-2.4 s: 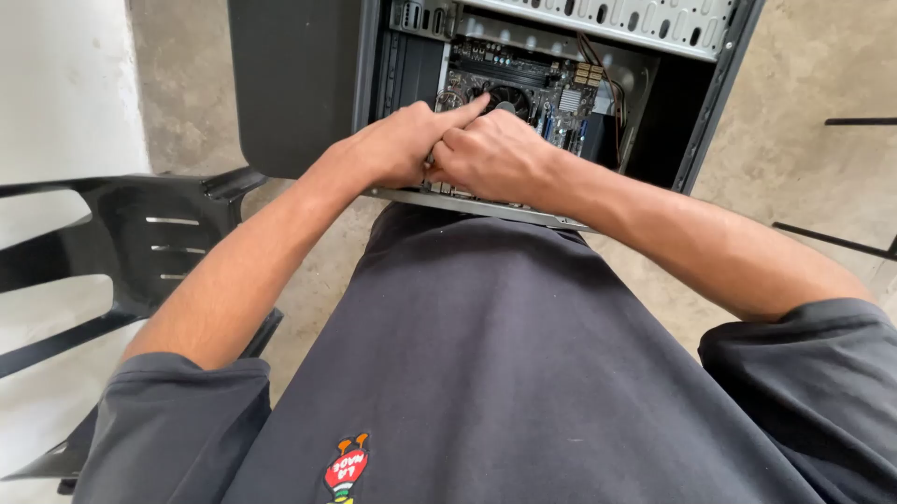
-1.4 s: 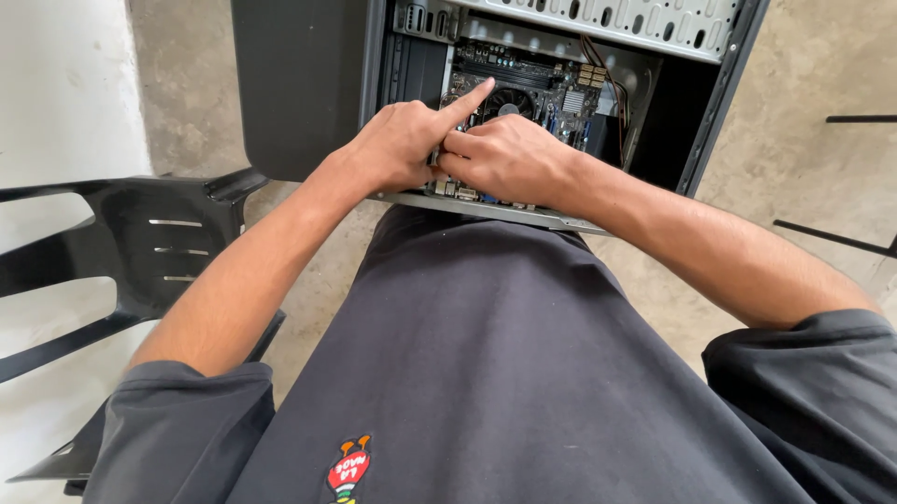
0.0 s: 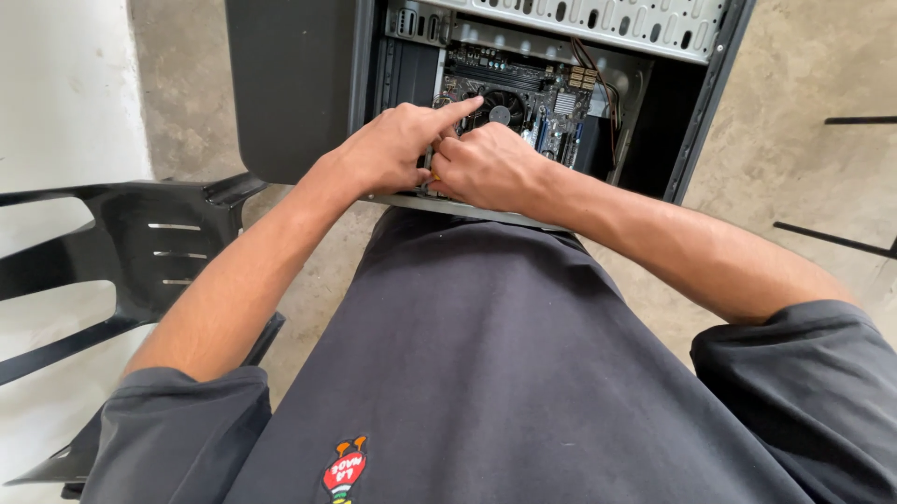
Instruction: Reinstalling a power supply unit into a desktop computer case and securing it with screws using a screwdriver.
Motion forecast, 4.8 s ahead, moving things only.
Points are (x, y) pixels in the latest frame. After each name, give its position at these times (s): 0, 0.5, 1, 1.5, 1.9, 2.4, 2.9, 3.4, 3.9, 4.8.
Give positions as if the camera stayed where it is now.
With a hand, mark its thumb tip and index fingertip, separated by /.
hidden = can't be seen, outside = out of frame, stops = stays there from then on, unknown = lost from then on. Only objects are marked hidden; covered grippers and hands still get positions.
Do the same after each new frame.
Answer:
left hand: (428, 181)/(475, 106) (439, 179)/(479, 110) (420, 161)/(475, 100) (412, 146)/(411, 143) (422, 163)/(422, 135) (419, 156)/(417, 145) (413, 103)/(418, 113) (411, 126)/(417, 123) stops
right hand: (430, 181)/(453, 166) (446, 163)/(461, 165) (456, 162)/(438, 166) (432, 149)/(475, 162) (442, 153)/(439, 126) (436, 145)/(455, 151) (444, 143)/(460, 158) (451, 140)/(458, 158) (452, 147)/(458, 166) (453, 147)/(448, 156)

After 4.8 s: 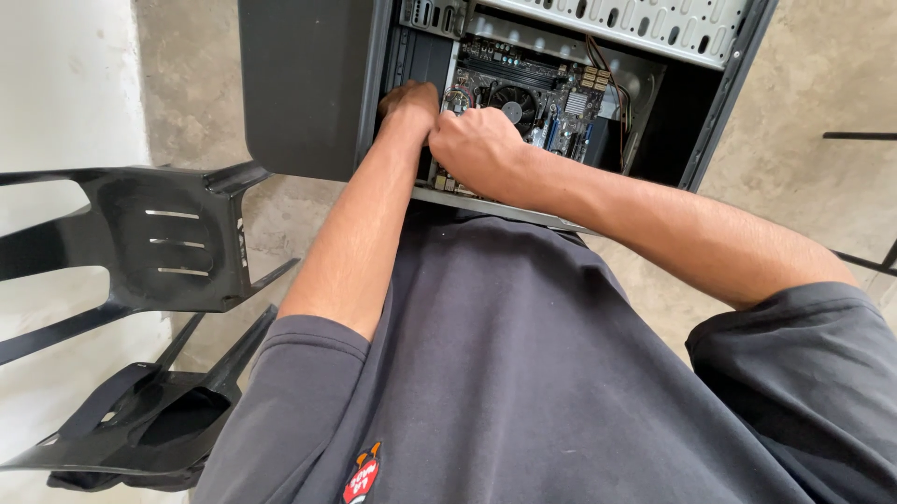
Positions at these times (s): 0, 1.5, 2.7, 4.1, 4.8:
left hand: (418, 120)/(424, 116) (318, 11)/(321, 13) (321, 86)/(316, 67) (620, 47)/(610, 49) (595, 73)/(585, 73)
right hand: (462, 143)/(457, 152) (408, 182)/(408, 168) (607, 109)/(635, 108) (629, 80)/(632, 78) (613, 67)/(634, 47)

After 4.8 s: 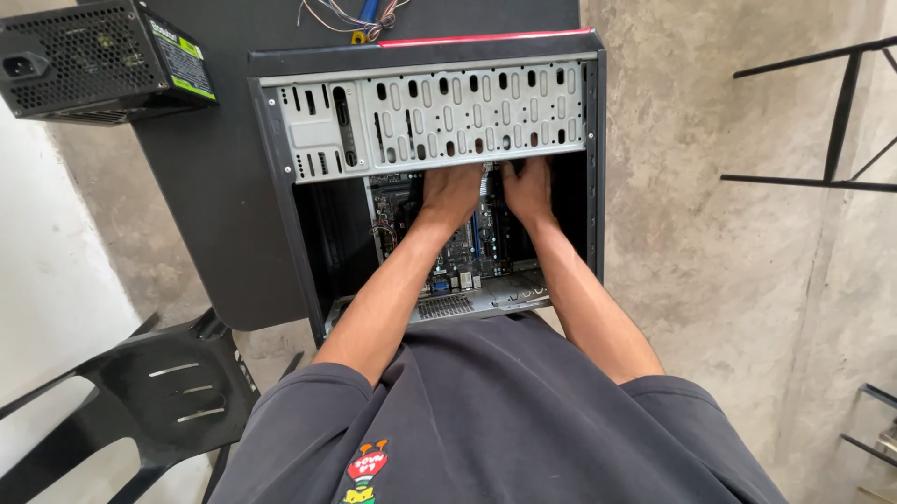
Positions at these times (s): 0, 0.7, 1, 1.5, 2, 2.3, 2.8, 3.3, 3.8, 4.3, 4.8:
silver coin cell battery: hidden hidden hidden hidden hidden outside outside outside outside outside (482, 224)
left hand: (491, 169)/(485, 165) (493, 178)/(496, 156) (502, 175)/(506, 150) (510, 160)/(511, 149) (518, 273)/(516, 223) (217, 216)/(207, 187) (86, 135)/outside (145, 195)/(69, 204) (183, 183)/(121, 191) (195, 186)/(128, 191) (211, 190)/(153, 203)
right hand: (505, 155)/(517, 132) (499, 165)/(511, 133) (518, 160)/(528, 140) (510, 153)/(524, 141) (510, 152)/(519, 142) (525, 164)/(525, 157) (475, 245)/(471, 240) (355, 155)/(350, 154) outside outside (475, 224)/(475, 215)

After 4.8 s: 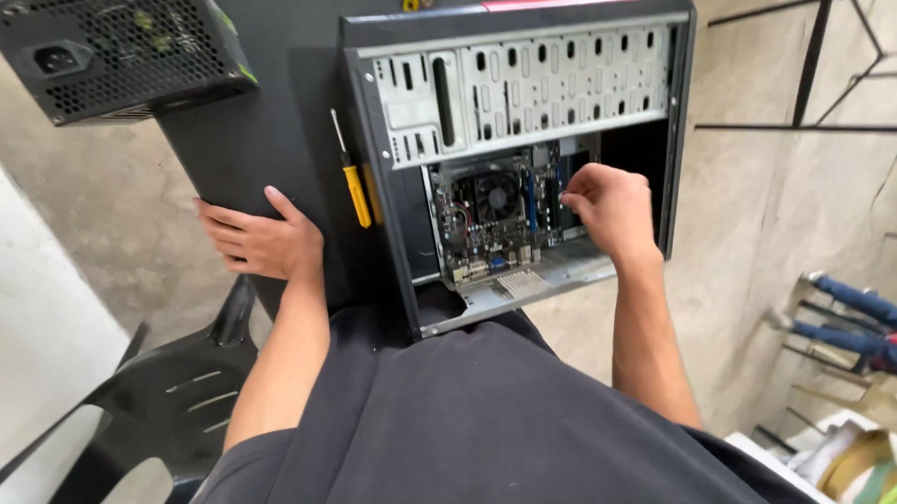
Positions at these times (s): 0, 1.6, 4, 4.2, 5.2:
left hand: (267, 186)/(204, 207) (266, 188)/(203, 206) (268, 175)/(193, 192) (276, 179)/(199, 195) (502, 251)/(519, 235)
right hand: (568, 199)/(570, 190) (541, 205)/(574, 201) unknown

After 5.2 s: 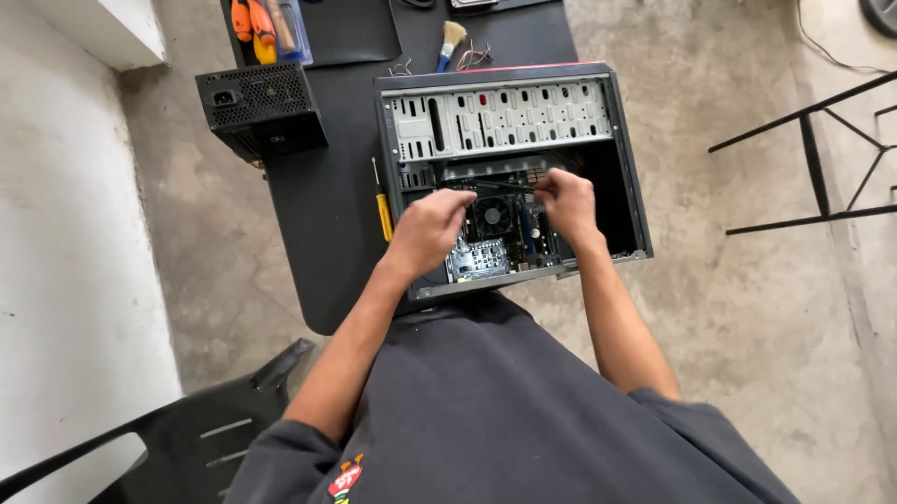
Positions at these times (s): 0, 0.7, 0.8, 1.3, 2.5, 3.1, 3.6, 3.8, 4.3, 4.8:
RAM stick: (502, 186) (487, 181) (484, 182) (484, 182) (488, 181) (487, 180) (487, 182) stops
left hand: (462, 209)/(475, 199) (445, 195)/(456, 191) (442, 192)/(454, 187) (441, 195)/(454, 207) (451, 195)/(462, 193) (456, 191)/(458, 191) (461, 190)/(446, 192) stops
right hand: (536, 194)/(538, 189) (515, 185)/(515, 180) (513, 185)/(514, 180) (510, 185)/(512, 180) (521, 180)/(520, 177) (520, 177)/(519, 177) (516, 178)/(524, 184) (516, 178)/(525, 186) (515, 180)/(526, 186) (509, 182)/(521, 190)

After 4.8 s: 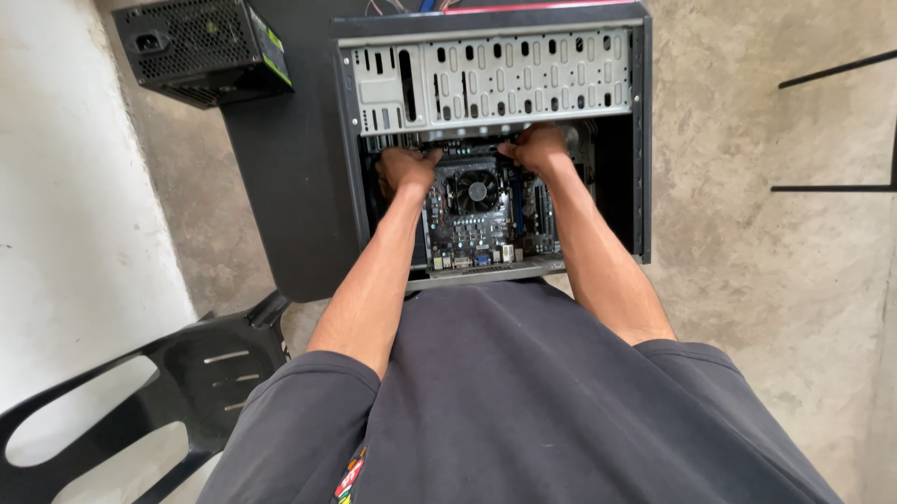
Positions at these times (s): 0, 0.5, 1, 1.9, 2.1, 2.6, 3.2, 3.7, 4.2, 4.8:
black power supply unit with cables: (202, 52) (202, 52) (202, 52) (202, 52) (188, 46) (122, 105) outside (61, 376) (212, 418) (227, 463)
left hand: (438, 154)/(423, 155) (447, 156)/(432, 163) (441, 157)/(429, 163) (176, 92)/outside (153, 81)/outside (97, 153)/(4, 94) (74, 473)/outside outside outside outside
right hand: (498, 147)/(513, 156) (501, 149)/(517, 159) (500, 149)/(513, 157) (488, 177)/(500, 206) (451, 211)/(457, 227) (426, 220)/(432, 220) (350, 405)/(336, 394) (170, 280)/(171, 304) (45, 418)/(45, 410) outside/(1, 460)

